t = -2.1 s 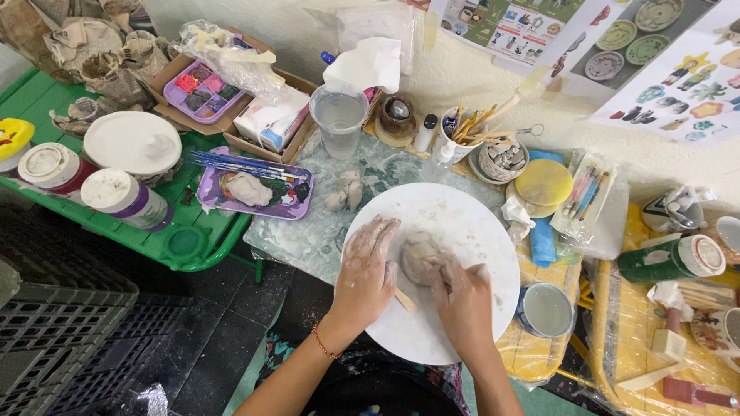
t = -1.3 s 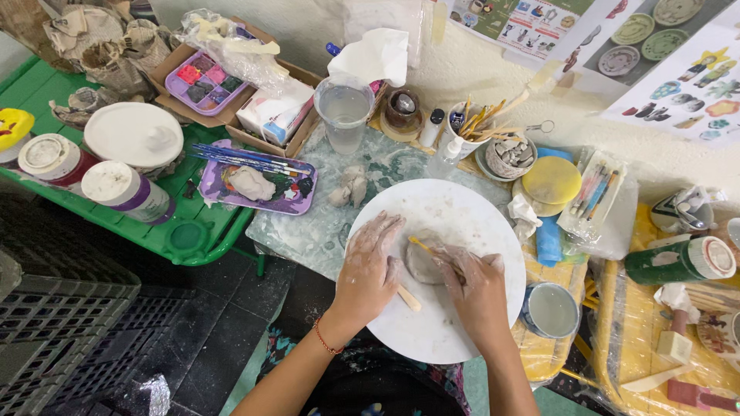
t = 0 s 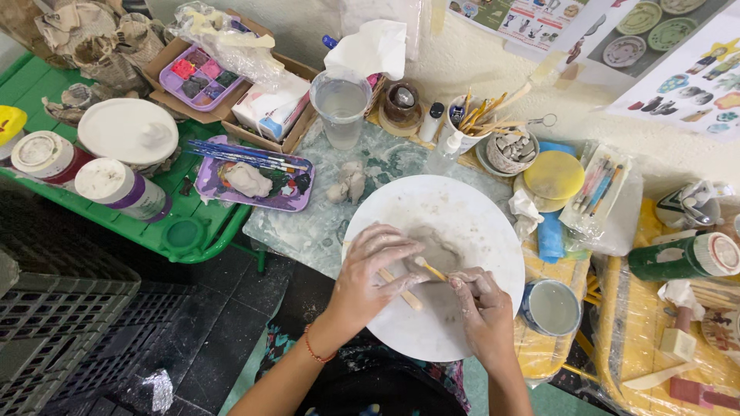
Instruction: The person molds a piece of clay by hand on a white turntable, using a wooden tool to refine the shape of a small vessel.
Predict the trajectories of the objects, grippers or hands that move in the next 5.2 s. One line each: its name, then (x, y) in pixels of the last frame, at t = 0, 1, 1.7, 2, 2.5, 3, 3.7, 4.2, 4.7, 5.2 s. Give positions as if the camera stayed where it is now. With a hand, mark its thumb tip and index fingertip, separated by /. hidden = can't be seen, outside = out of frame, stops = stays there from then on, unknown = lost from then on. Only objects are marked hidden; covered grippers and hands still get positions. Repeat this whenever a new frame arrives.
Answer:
thin yellow sculpting tool: (443, 277) (499, 276) (494, 274) (478, 262) (486, 238) (488, 227) (454, 202) stops
left hand: (419, 280)/(416, 248) (415, 268)/(412, 260) (411, 278)/(418, 252) (409, 265)/(410, 236) (432, 236)/(425, 228) (426, 239)/(422, 227) (421, 241)/(414, 227) (421, 243)/(417, 225) (434, 241)/(430, 229) (414, 234)/(425, 218)
right hand: (454, 282)/(453, 279) (504, 288)/(504, 286) (495, 285)/(494, 280) (472, 280)/(478, 265) (484, 253)/(486, 244) (464, 247)/(471, 224) (435, 242)/(442, 225) (433, 245)/(431, 229) (533, 281)/(544, 259) (550, 290)/(560, 287)

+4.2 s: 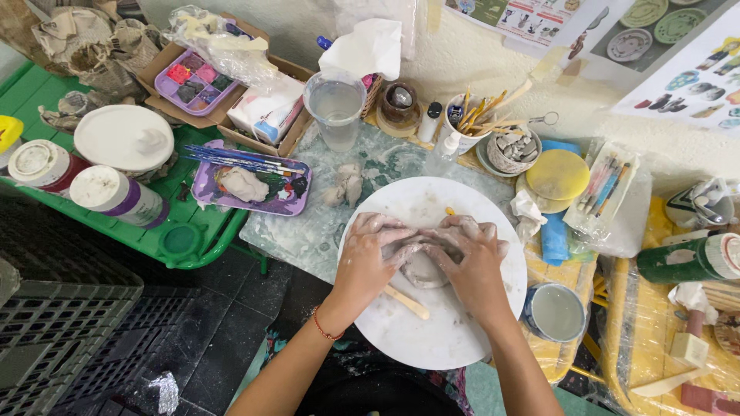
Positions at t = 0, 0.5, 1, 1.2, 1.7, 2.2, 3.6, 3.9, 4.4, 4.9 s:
left hand: (415, 251)/(411, 233) (429, 249)/(425, 236) (408, 242)/(419, 226) (398, 238)/(407, 221) (395, 246)/(402, 231) (408, 253)/(406, 241) (419, 256)/(417, 241) (422, 258)/(421, 240) (421, 260)/(417, 240) (431, 262)/(430, 244)
right hand: (428, 253)/(426, 236) (532, 289)/(544, 266) (550, 298)/(560, 295) (456, 270)/(450, 253) (422, 255)/(430, 244) (422, 259)/(429, 243) (458, 245)/(454, 225) (457, 246)/(455, 225) (448, 264)/(442, 246) (451, 262)/(449, 248)

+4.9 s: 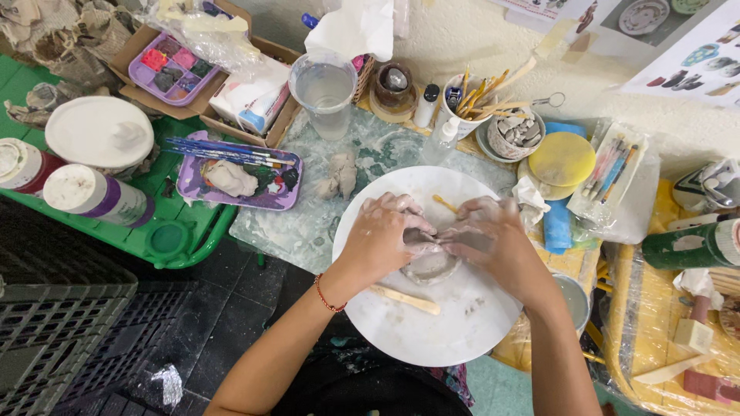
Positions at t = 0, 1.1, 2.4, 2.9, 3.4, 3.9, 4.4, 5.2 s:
thin yellow sculpting tool: (452, 209) (452, 209) (498, 226) (483, 252) (479, 252) (476, 251) (481, 256) (478, 258)
left hand: (430, 253)/(430, 234) (439, 256)/(444, 238) (450, 261)/(454, 245) (450, 263)/(457, 252) (456, 262)/(455, 252) stops
right hand: (452, 253)/(449, 238) (457, 266)/(467, 251) (511, 263)/(519, 261) (499, 284)/(503, 272) (497, 285)/(500, 268) (494, 282)/(494, 265) (498, 284)/(501, 270) (491, 290)/(491, 272)

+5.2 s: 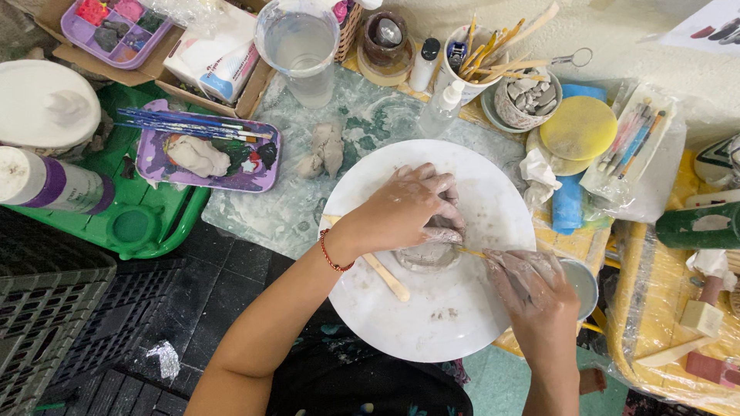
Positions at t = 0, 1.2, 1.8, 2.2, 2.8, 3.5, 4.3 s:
thin yellow sculpting tool: (484, 257) (498, 256) (512, 238) (433, 167) stops
left hand: (455, 245)/(455, 234) (456, 249)/(467, 231) (458, 218)/(451, 206) (444, 219)/(440, 209) (428, 222)/(418, 212) (431, 221)/(424, 213) (413, 225)/(400, 217)
right hand: (493, 274)/(494, 256) (504, 270)/(509, 258) (517, 254)/(522, 243) (475, 270)/(465, 239) (473, 268)/(470, 243) (448, 236)/(456, 219) (443, 230)/(454, 219)

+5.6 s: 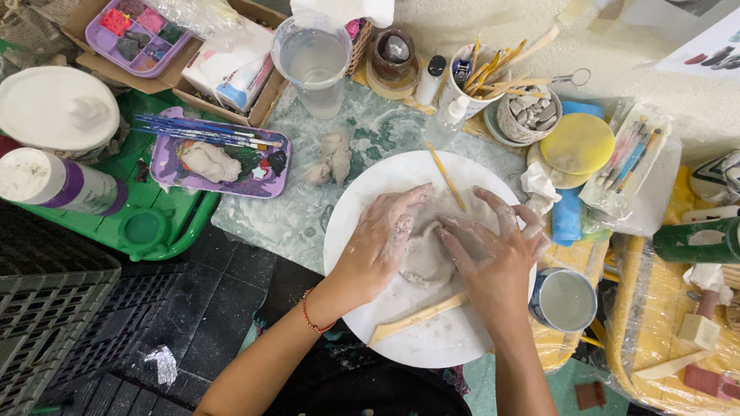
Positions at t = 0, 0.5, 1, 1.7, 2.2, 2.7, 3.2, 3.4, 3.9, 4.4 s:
left hand: (409, 226)/(423, 195) (407, 223)/(422, 192) (408, 223)/(423, 193) (411, 229)/(423, 198) (410, 235)/(421, 199) (412, 234)/(420, 198) (412, 233)/(421, 198) (410, 238)/(416, 201) (310, 187)/(306, 166) (316, 177)/(302, 154)
right hand: (444, 240)/(447, 224) (443, 237)/(450, 222) (446, 239)/(449, 222) (462, 231)/(465, 215) (442, 241)/(451, 223) (451, 237)/(456, 222) (446, 232)/(451, 215) (456, 228)/(453, 209) (433, 232)/(436, 217) (443, 226)/(458, 185)

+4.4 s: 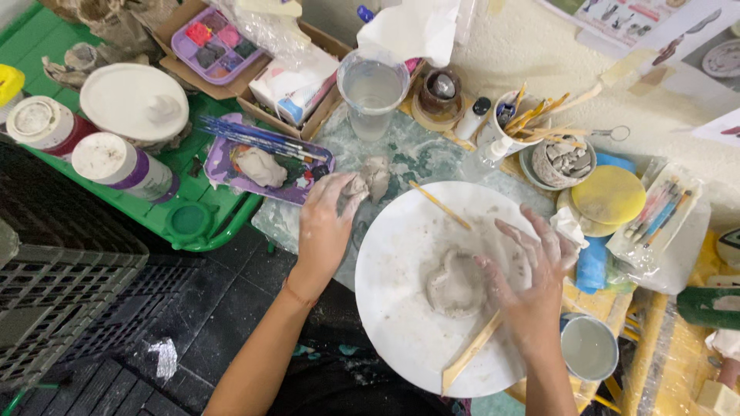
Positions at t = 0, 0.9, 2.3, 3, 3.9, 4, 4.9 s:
small gray clay lump: (356, 187) (406, 228) (360, 193) stops
tiny pinch of gray clay: hidden hidden (485, 328) (480, 352) (486, 346) (486, 343) (471, 331)
left hand: (361, 197)/(352, 174) (408, 248)/(413, 227) (473, 329)/(473, 316) (466, 363)/(475, 352) (472, 353)/(481, 342) (477, 354)/(485, 346) (475, 348)/(470, 334)
right hand: (479, 261)/(499, 224) (564, 275)/(546, 288) (482, 338)/(500, 319) (485, 374)/(498, 356) (478, 355)/(500, 344) (480, 350)/(500, 339) (465, 344)/(489, 330)

